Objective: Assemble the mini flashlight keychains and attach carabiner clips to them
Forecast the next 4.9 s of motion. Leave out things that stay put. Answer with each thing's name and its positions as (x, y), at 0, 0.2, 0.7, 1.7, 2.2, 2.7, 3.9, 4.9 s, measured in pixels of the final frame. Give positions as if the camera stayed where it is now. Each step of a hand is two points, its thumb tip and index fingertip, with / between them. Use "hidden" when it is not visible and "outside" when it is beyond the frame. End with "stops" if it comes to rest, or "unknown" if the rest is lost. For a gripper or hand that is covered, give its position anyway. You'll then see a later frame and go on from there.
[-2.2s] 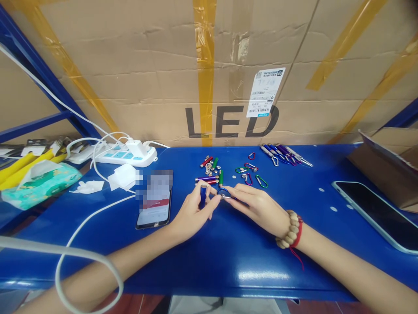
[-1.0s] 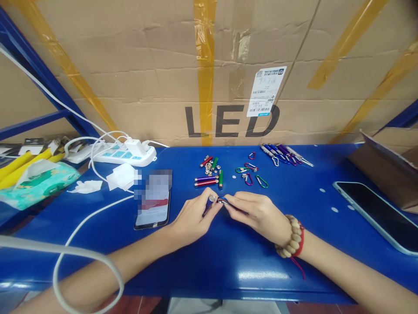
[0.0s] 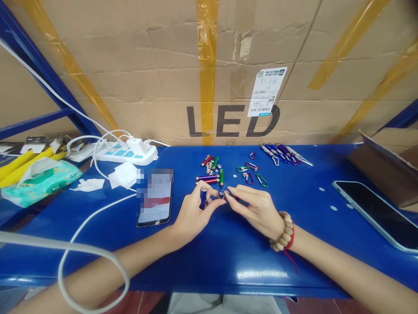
blue mini flashlight: (203, 199) (204, 201) (203, 199) (211, 196) (219, 199) (222, 206) (216, 198) (222, 212)
silver flashlight end cap: (221, 196) (222, 197) (222, 198) (227, 196) (229, 197) (230, 202) (227, 198) (228, 209)
left hand: (223, 198)/(210, 199) (223, 199)/(213, 199) (223, 199)/(212, 198) (221, 192)/(218, 202) (223, 202)/(227, 205) (225, 208)/(233, 205) (224, 200)/(227, 200) (226, 215)/(221, 215)
right hand: (228, 198)/(225, 202) (227, 196)/(225, 200) (227, 193)/(229, 198) (233, 197)/(227, 196) (233, 197)/(230, 197) (232, 201)/(231, 203) (228, 202)/(226, 192) (226, 213)/(230, 215)

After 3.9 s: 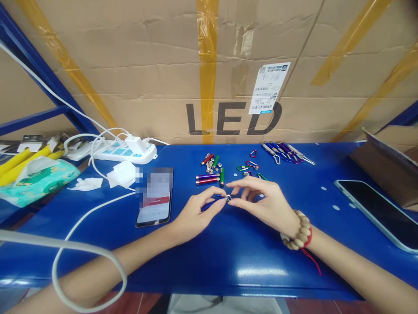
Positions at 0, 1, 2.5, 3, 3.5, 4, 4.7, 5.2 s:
blue mini flashlight: (216, 198) (222, 212) (221, 203) (224, 211) (224, 207) (221, 202) (217, 200) (207, 185)
silver flashlight end cap: (228, 198) (228, 209) (227, 202) (230, 210) (231, 206) (228, 201) (227, 198) (209, 181)
left hand: (224, 200)/(228, 199) (226, 215)/(222, 215) (224, 204)/(225, 205) (224, 212)/(225, 210) (226, 209)/(228, 206) (223, 204)/(230, 199) (224, 201)/(228, 201) (210, 183)/(211, 193)
right hand: (228, 202)/(226, 192) (227, 213)/(230, 215) (234, 203)/(230, 202) (228, 209)/(235, 219) (224, 208)/(235, 215) (229, 200)/(231, 195) (232, 199)/(227, 194) (229, 203)/(226, 198)

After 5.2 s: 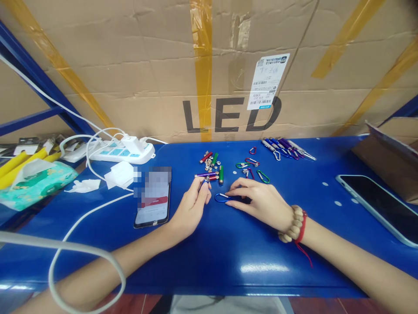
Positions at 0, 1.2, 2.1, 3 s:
blue mini flashlight: (205, 184) (203, 194) (205, 199) (216, 203)
blue carabiner clip: (221, 198) (221, 205) (223, 210) (227, 194)
silver flashlight end cap: (207, 180) (202, 184) (207, 192) (220, 199)
left hand: (208, 182)/(209, 192) (216, 192)/(210, 196) (217, 197)/(208, 203) (221, 206)/(220, 211)
right hand: (228, 201)/(225, 197) (230, 207)/(226, 202) (224, 212)/(219, 203) (232, 198)/(228, 194)

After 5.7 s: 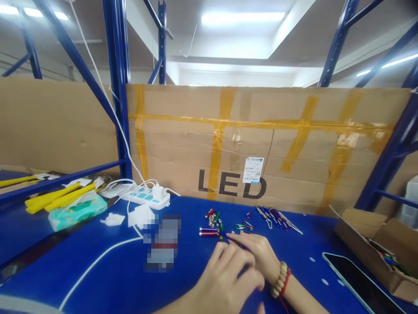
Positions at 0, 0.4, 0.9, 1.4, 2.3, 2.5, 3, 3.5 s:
left hand: (260, 293)/(257, 288) (219, 279)/(217, 275) (219, 268)/(217, 265) (201, 223)/(204, 227) (206, 234)/(213, 232) (205, 236)/(212, 237) (206, 238)/(214, 236) (214, 235)/(219, 225)
right hand: (233, 242)/(226, 238) (268, 217)/(262, 213) (262, 225)/(260, 221) (263, 219)/(264, 209) (249, 241)/(238, 230) (251, 235)/(242, 227) (253, 236)/(245, 223) (248, 243)/(243, 215)

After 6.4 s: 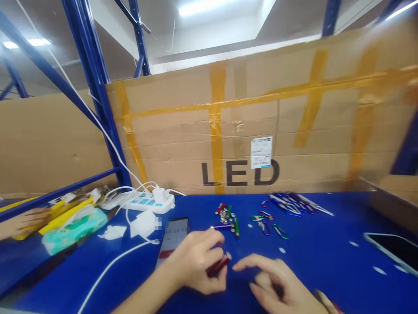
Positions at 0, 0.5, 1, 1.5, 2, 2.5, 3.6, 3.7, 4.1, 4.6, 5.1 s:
red mini flashlight: (219, 265) (201, 245) (264, 264) (226, 220) (222, 219) (225, 222) (243, 238) (242, 238) (241, 236) (219, 218) (225, 226)
left hand: (223, 264)/(219, 268) (205, 243)/(205, 253) (265, 268)/(259, 271) (235, 222)/(235, 218) (230, 218)/(231, 219) (234, 223)/(235, 220) (250, 240)/(252, 247) (249, 240)/(251, 245) (245, 238)/(249, 241) (224, 216)/(225, 218) (234, 224)/(236, 230)

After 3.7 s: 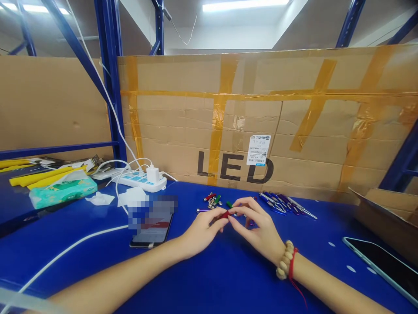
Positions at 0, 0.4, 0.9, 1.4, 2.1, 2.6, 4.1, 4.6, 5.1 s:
red mini flashlight: (223, 215) (222, 215) (205, 196) (209, 203) (213, 211) (216, 215) (208, 205) (204, 203) (208, 203)
left hand: (229, 218)/(231, 224) (226, 217)/(229, 222) (210, 196)/(210, 198) (218, 201)/(219, 208) (224, 214)/(225, 211) (227, 218)/(231, 220) (210, 214)/(214, 212) (209, 212)/(212, 209) (212, 213)/(219, 210)
right hand: (233, 217)/(228, 215) (229, 217)/(229, 218) (227, 215)/(223, 209) (224, 221)/(220, 215) (229, 215)/(229, 216) (229, 215)/(224, 214) (226, 215)/(221, 204) (226, 212)/(218, 211) (225, 211)/(223, 209)

